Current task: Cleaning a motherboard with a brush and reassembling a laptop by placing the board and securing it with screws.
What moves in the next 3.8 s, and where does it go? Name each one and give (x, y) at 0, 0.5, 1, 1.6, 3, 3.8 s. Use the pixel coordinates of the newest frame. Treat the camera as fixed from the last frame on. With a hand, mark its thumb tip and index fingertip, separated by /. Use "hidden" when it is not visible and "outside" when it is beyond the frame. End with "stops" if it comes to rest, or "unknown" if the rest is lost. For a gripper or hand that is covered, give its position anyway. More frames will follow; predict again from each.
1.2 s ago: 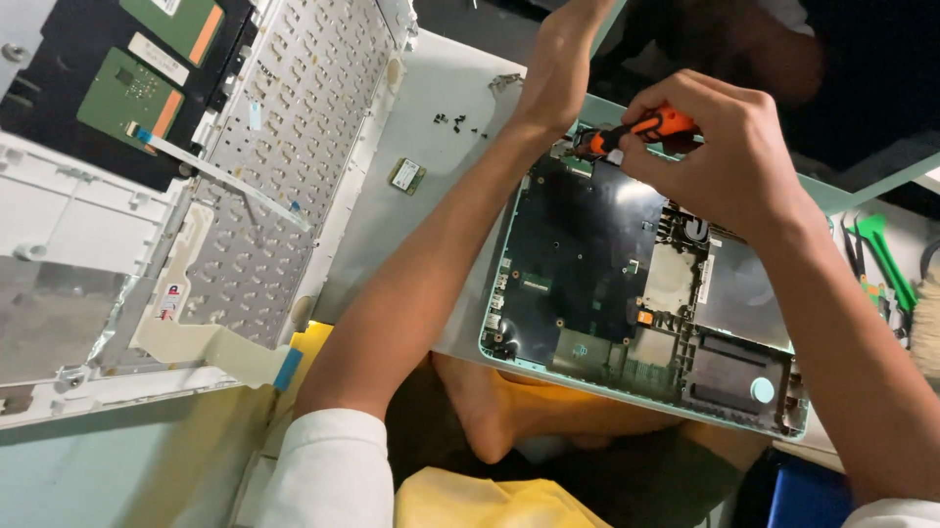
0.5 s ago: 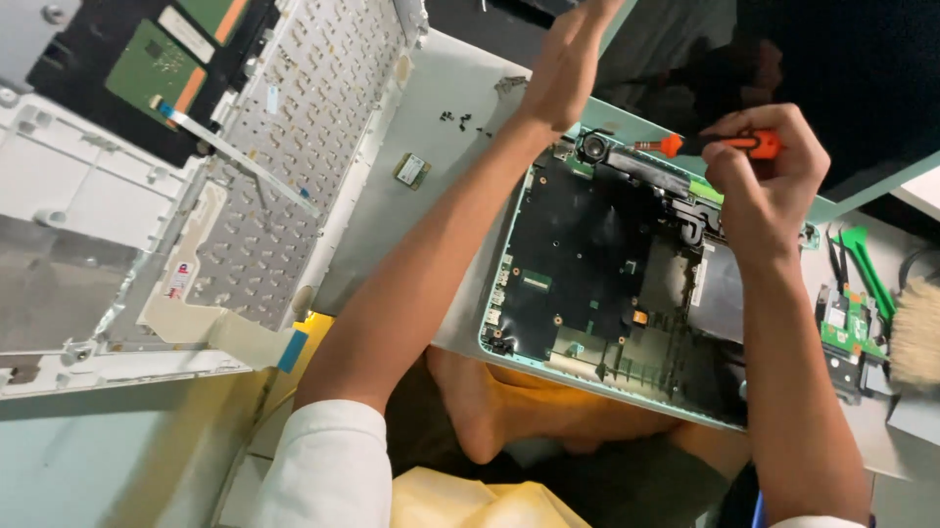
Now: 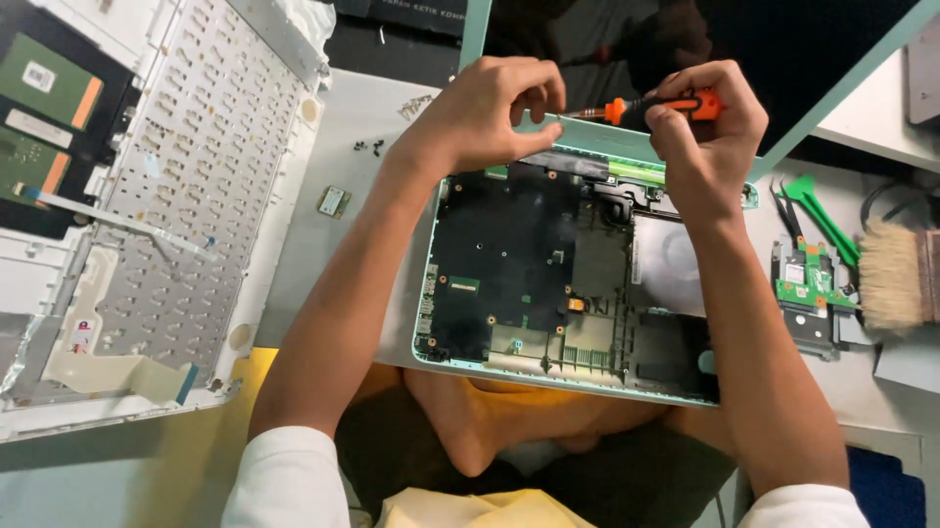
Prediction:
orange and black screwdriver: (651, 109) (653, 112) (652, 112) (663, 108) (562, 137) (527, 130)
left hand: (556, 129)/(551, 118) (553, 122)/(556, 107) (565, 113)/(564, 114) (571, 106)/(570, 111) (479, 16)/outside (490, 26)/outside
right hand: (659, 106)/(668, 100) (659, 112)/(670, 103) (657, 108)/(666, 101) (670, 107)/(682, 99) (554, 138)/(573, 118) (521, 134)/(529, 117)

